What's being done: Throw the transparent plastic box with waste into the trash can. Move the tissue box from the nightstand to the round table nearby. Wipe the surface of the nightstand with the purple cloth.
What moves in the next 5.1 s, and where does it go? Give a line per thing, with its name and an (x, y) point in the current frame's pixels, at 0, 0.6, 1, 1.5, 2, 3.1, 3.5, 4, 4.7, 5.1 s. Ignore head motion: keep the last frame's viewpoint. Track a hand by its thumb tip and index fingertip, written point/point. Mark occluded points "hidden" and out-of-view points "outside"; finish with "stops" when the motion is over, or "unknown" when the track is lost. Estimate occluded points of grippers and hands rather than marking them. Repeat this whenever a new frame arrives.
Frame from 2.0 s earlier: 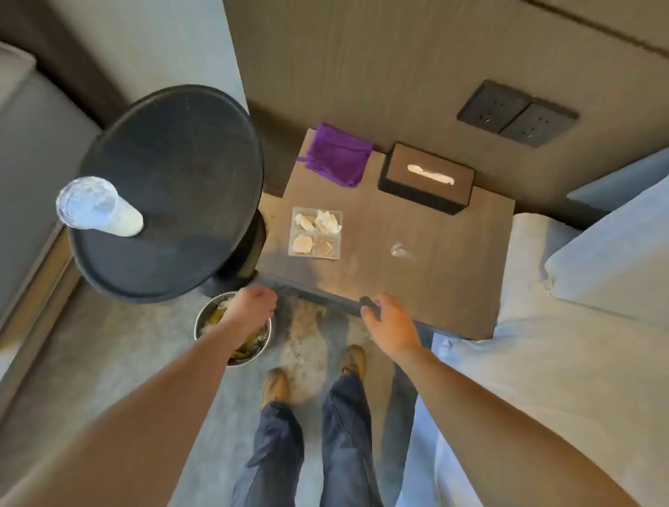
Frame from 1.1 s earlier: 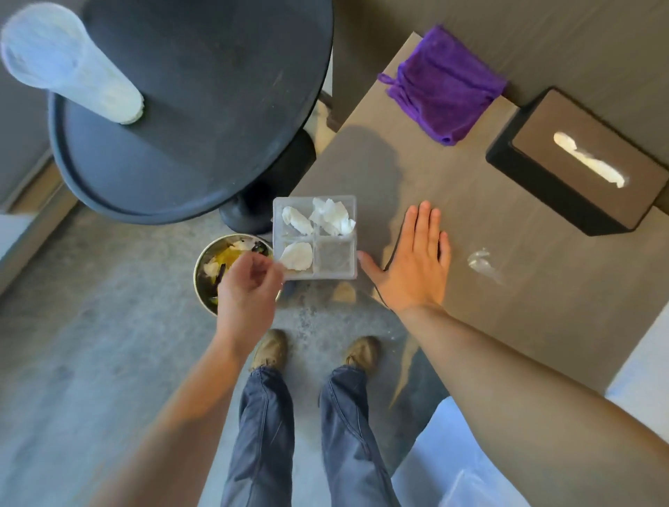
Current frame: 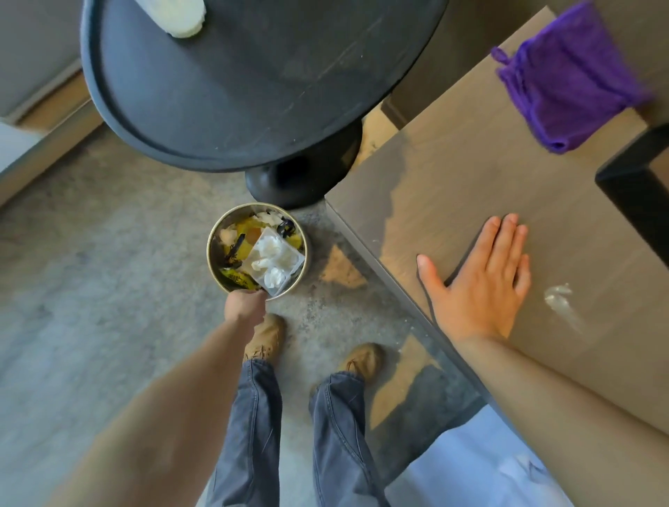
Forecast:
brown tissue box: (644, 188) (644, 188) (644, 188) (661, 215) (573, 163) outside stops
purple cloth: (568, 79) (568, 79) (568, 79) (568, 79) (568, 79) (557, 73) (551, 97) (480, 242) outside (655, 334)
left hand: (262, 297)/(267, 300) (336, 251)/(351, 256) (557, 211)/(547, 175) (638, 212)/(645, 123) (525, 163)/(543, 61) (404, 97)/(420, 22) (427, 187)/(434, 140) (431, 179)/(439, 133) (491, 200)/(501, 151) (489, 201)/(500, 152)
right hand: (426, 254)/(505, 221) (439, 267)/(502, 216) outside outside (597, 203)/outside (549, 64)/(579, 32) (511, 95)/(531, 60) (440, 249)/(464, 208) outside (645, 310)/outside

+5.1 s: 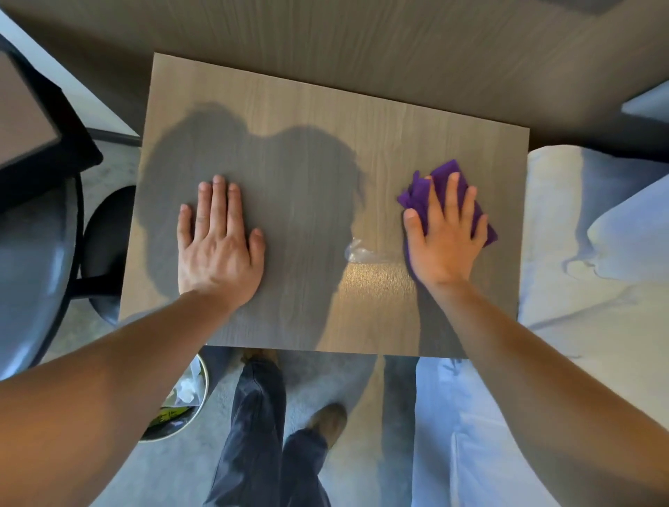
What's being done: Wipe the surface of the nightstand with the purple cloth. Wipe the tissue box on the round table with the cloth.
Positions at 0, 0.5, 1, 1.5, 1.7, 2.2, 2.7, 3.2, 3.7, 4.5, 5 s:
brown tissue box: (29, 120) (29, 120) (29, 120) (29, 120) (29, 120) (29, 120) (29, 120) outside (1, 155) (35, 195) (42, 192)
purple cloth: (443, 211) (319, 283) (385, 325) (436, 233) (387, 275) (292, 335) (193, 244) (11, 75) (38, 121) outside (41, 176)
left hand: (250, 226)/(224, 185) (251, 227)/(224, 185) (251, 225)/(225, 184) (253, 225)/(225, 184) (252, 226)/(226, 185) (246, 232)/(228, 187) (28, 319)/(33, 295) outside outside outside outside
right hand: (414, 210)/(434, 183) (293, 318)/(287, 282) (397, 334)/(389, 310) (422, 243)/(431, 211) (368, 298)/(375, 263) (296, 367)/(269, 342) (180, 252)/(162, 217) outside (12, 147)/outside outside (11, 193)/outside

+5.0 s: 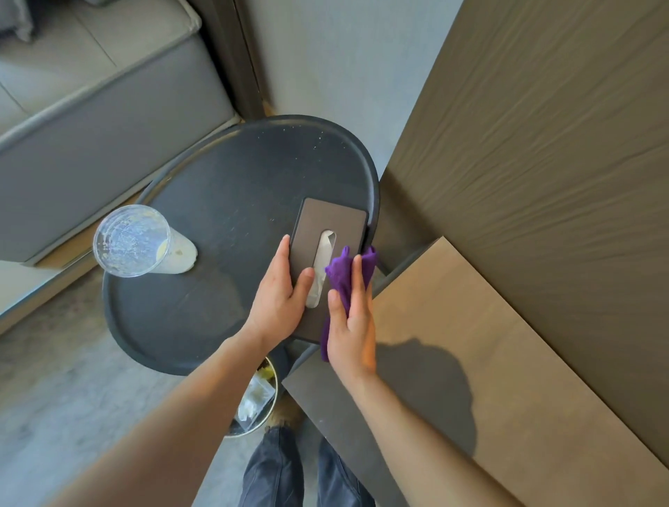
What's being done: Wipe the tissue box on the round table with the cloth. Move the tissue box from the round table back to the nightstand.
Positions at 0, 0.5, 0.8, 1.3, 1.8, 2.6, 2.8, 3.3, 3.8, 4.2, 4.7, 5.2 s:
brown tissue box: (323, 268) (318, 269) (319, 263) (319, 265) (320, 265) (323, 259) (322, 259) (322, 260) (320, 261) (318, 261) (314, 258) (380, 305)
purple cloth: (346, 282) (342, 354) (356, 318) (348, 222) (371, 261) (349, 255) (338, 286) (401, 303) (444, 263) (456, 271) stops
left hand: (306, 268)/(283, 236) (333, 236)/(333, 190) (319, 222)/(311, 190) (300, 258)/(289, 229) (309, 253)/(294, 233) (305, 255)/(296, 235) (305, 255)/(299, 237) (305, 254)/(297, 235) (305, 256)/(285, 232) (319, 335)/(251, 316) (315, 317)/(256, 288) (337, 348)/(315, 271)
right hand: (333, 291)/(356, 257) (339, 348)/(359, 324) (366, 311)/(386, 300) (342, 214)/(339, 199) (358, 279)/(361, 246) (336, 266)/(347, 241) (321, 297)/(334, 268) (393, 328)/(396, 296) (418, 282)/(432, 251) (365, 264)/(362, 180) (348, 280)/(368, 211) (396, 347)/(459, 310)

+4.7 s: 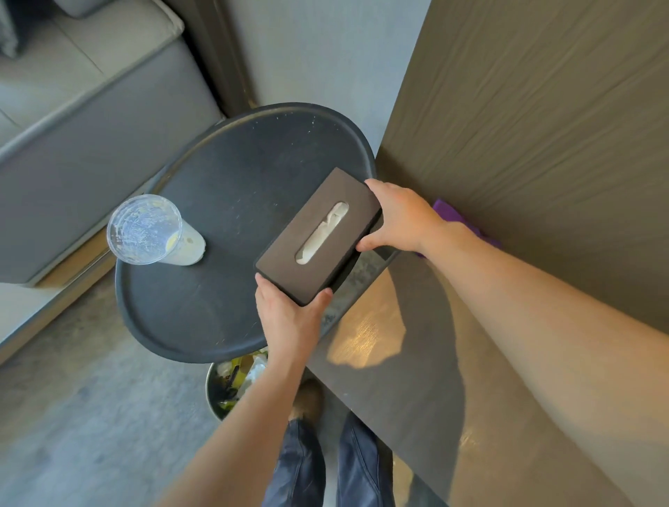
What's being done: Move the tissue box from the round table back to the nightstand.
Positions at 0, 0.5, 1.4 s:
brown tissue box: (321, 234) (391, 271) (598, 350)
left hand: (329, 289)/(268, 270) (354, 315)/(324, 244) (537, 352)/(545, 284)
right hand: (356, 251)/(368, 185) (411, 308)/(466, 268) (602, 396)/(638, 394)

